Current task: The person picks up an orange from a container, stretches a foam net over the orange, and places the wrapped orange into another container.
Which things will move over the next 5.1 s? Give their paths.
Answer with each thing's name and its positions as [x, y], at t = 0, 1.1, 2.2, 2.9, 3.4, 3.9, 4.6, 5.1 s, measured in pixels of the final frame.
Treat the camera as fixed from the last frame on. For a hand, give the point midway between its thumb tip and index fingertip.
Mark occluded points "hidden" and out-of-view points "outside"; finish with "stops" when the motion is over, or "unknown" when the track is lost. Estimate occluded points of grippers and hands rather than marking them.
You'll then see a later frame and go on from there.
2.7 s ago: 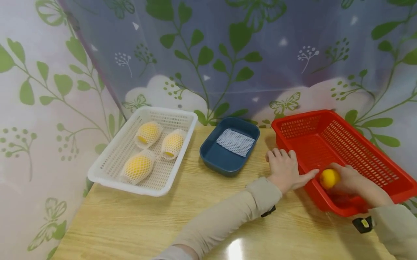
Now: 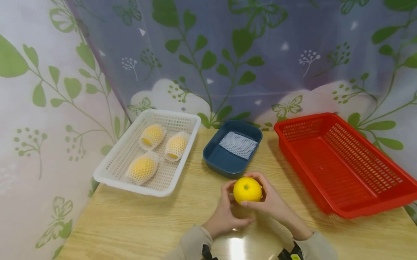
yellow-orange citrus fruit: [248, 191] [244, 199] stops
white foam net sleeve: [238, 145] [238, 145] [238, 145] [233, 142] [233, 142] [232, 141] [241, 133] [246, 137]
right hand: [242, 186] [240, 193] [246, 154] [238, 148] [244, 152] [242, 148] [250, 143] [256, 155]

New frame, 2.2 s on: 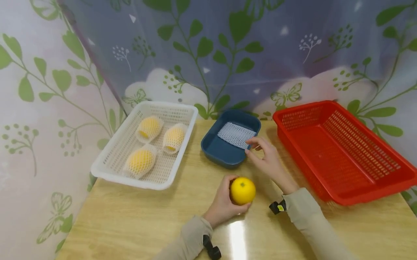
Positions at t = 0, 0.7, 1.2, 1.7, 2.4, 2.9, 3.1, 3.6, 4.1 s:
white foam net sleeve: [236, 135] [231, 134] [232, 134] [231, 133] [240, 124] [245, 129] [245, 134] [233, 173] [241, 193]
left hand: [243, 187] [244, 186] [244, 187] [244, 187] [243, 187] [243, 187] [243, 186] [229, 171] [234, 176]
right hand: [244, 146] [237, 139] [242, 143] [241, 140] [249, 135] [255, 147] [257, 154] [249, 181] [247, 192]

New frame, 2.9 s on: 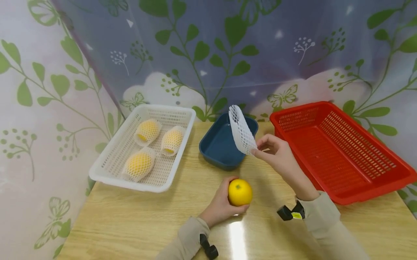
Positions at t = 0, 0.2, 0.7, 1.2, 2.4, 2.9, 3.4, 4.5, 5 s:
white foam net sleeve: [242, 130] [242, 135] [231, 174] [239, 194] [245, 190] stops
left hand: [241, 189] [241, 187] [227, 172] [231, 177] [221, 175] [224, 179] [225, 184] [232, 182] [241, 186]
right hand: [252, 148] [254, 155] [247, 182] [245, 193] [255, 175] [253, 175] stops

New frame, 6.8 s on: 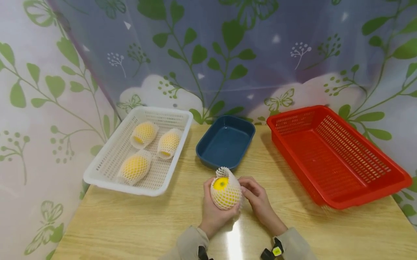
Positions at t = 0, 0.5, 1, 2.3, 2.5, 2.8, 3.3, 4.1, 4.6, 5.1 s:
yellow-orange citrus fruit: [225, 191] [227, 193] [228, 193] [232, 184] [231, 183] [225, 182] [217, 183] [166, 164] [156, 159] [155, 160]
white foam net sleeve: [227, 191] [229, 193] [230, 194] [234, 187] [233, 186] [228, 186] [219, 186] [169, 168] [158, 160] [156, 159]
left hand: [229, 188] [228, 189] [230, 190] [227, 175] [225, 173] [226, 176] [220, 177] [174, 160] [161, 158] [157, 159]
right hand: [238, 182] [236, 186] [237, 186] [245, 178] [245, 179] [239, 180] [238, 177] [208, 158] [188, 160] [177, 164]

